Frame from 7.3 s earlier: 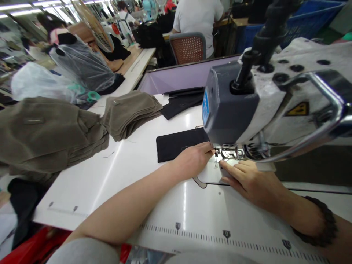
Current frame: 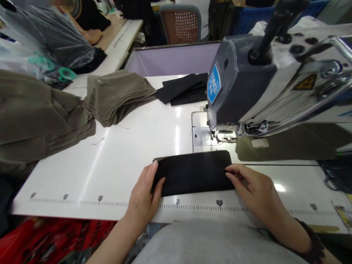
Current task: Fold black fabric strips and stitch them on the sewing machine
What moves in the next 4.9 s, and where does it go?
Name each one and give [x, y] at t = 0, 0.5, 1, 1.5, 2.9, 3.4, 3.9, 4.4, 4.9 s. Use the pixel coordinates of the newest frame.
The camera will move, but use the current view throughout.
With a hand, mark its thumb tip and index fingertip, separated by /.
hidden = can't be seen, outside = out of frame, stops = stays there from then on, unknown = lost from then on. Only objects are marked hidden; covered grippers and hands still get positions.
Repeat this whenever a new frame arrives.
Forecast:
left hand: [160, 179]/[157, 161] [163, 178]/[167, 166] [163, 176]/[167, 165] [163, 177]/[168, 164] [158, 176]/[165, 167] [157, 177]/[163, 166] [156, 173]/[161, 165] [196, 180]/[187, 160] [183, 184]/[167, 157]
right hand: [229, 174]/[226, 172] [228, 173]/[225, 171] [229, 172]/[225, 169] [229, 172]/[224, 164] [227, 172]/[223, 162] [229, 177]/[225, 163] [225, 175]/[224, 164] [206, 177]/[197, 167] [200, 180]/[192, 162]

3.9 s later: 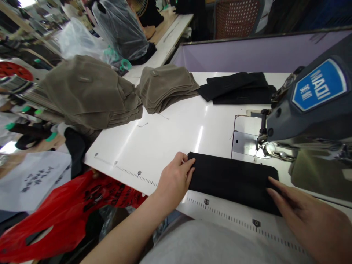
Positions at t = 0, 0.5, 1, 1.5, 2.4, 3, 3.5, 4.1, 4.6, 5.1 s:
olive and black two-sided fabric piece: [232, 181] [228, 176] [225, 177] [232, 157] [246, 136] [245, 133] [248, 132] [246, 120] [244, 117] [226, 125]
left hand: [191, 166]/[195, 160] [232, 187]/[224, 163] [214, 186]/[202, 154] [232, 167]/[228, 145] [257, 158]/[251, 141] [257, 156]/[247, 143] [256, 167]/[253, 165] [255, 152]/[251, 152] [252, 149]/[251, 149] [254, 154]/[247, 150]
right hand: [272, 194]/[269, 181] [245, 188]/[234, 174] [236, 188]/[229, 167] [257, 183]/[250, 169] [270, 171]/[261, 159] [268, 169]/[260, 156] [271, 178]/[260, 169] [268, 167]/[261, 158] stops

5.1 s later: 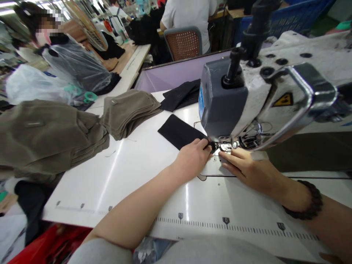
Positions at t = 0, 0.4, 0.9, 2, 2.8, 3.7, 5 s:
olive and black two-sided fabric piece: [185, 136] [183, 153] [184, 158] [187, 159] [183, 140] [182, 182] [203, 156]
left hand: [213, 155]/[209, 152] [215, 167]/[211, 161] [217, 172]/[215, 164] [215, 178]/[219, 171] [210, 151]/[211, 151] [200, 219]/[210, 204] [216, 179]/[213, 160]
right hand: [225, 165]/[220, 156] [225, 165]/[220, 155] [225, 167]/[217, 157] [226, 179]/[222, 174] [225, 168]/[221, 162] [235, 171]/[236, 175] [231, 178]/[224, 173]

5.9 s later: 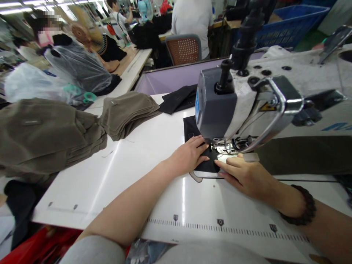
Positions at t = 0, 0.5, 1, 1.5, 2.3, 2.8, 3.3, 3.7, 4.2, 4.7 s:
olive and black two-sided fabric piece: [200, 142] [201, 143] [198, 140] [195, 133] [193, 126] [185, 166] [183, 162] [182, 152] [180, 142] [181, 140]
left hand: [210, 158]/[208, 148] [210, 158]/[209, 146] [209, 160]/[210, 155] [208, 158]/[211, 155] [208, 153]/[209, 150] [216, 183]/[210, 180] [209, 178]/[210, 178] [206, 169]/[208, 165] [205, 155]/[208, 153] [206, 154]/[207, 152]
right hand: [222, 172]/[216, 164] [221, 172]/[216, 165] [221, 173]/[216, 166] [219, 169]/[215, 161] [219, 168]/[213, 159] [223, 182]/[219, 176] [221, 181]/[218, 175] [219, 172]/[215, 162] [219, 171]/[215, 159] [220, 172]/[215, 159]

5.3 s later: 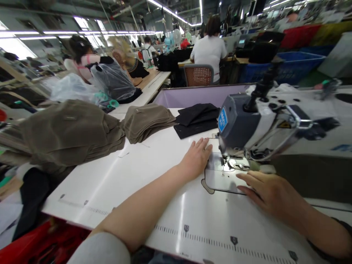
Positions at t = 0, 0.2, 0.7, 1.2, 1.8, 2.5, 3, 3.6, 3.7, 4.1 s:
olive and black two-sided fabric piece: [313, 178] [313, 178] [323, 181] [315, 179] outside [216, 206] [210, 193] [209, 185] stops
left hand: [206, 155]/[212, 147] [212, 174]/[218, 166] [212, 214]/[222, 204] [199, 199]/[211, 194] [199, 228]/[209, 232] [177, 197]/[182, 195] [170, 192]/[173, 174] [172, 193]/[179, 185] [174, 192]/[179, 184] [176, 191]/[180, 182]
right hand: [243, 185]/[240, 178] [271, 197]/[273, 196] [279, 194]/[269, 191] [313, 178]/[305, 170] outside [248, 213]/[253, 192] [247, 208]/[241, 204] [245, 203]/[236, 195] stops

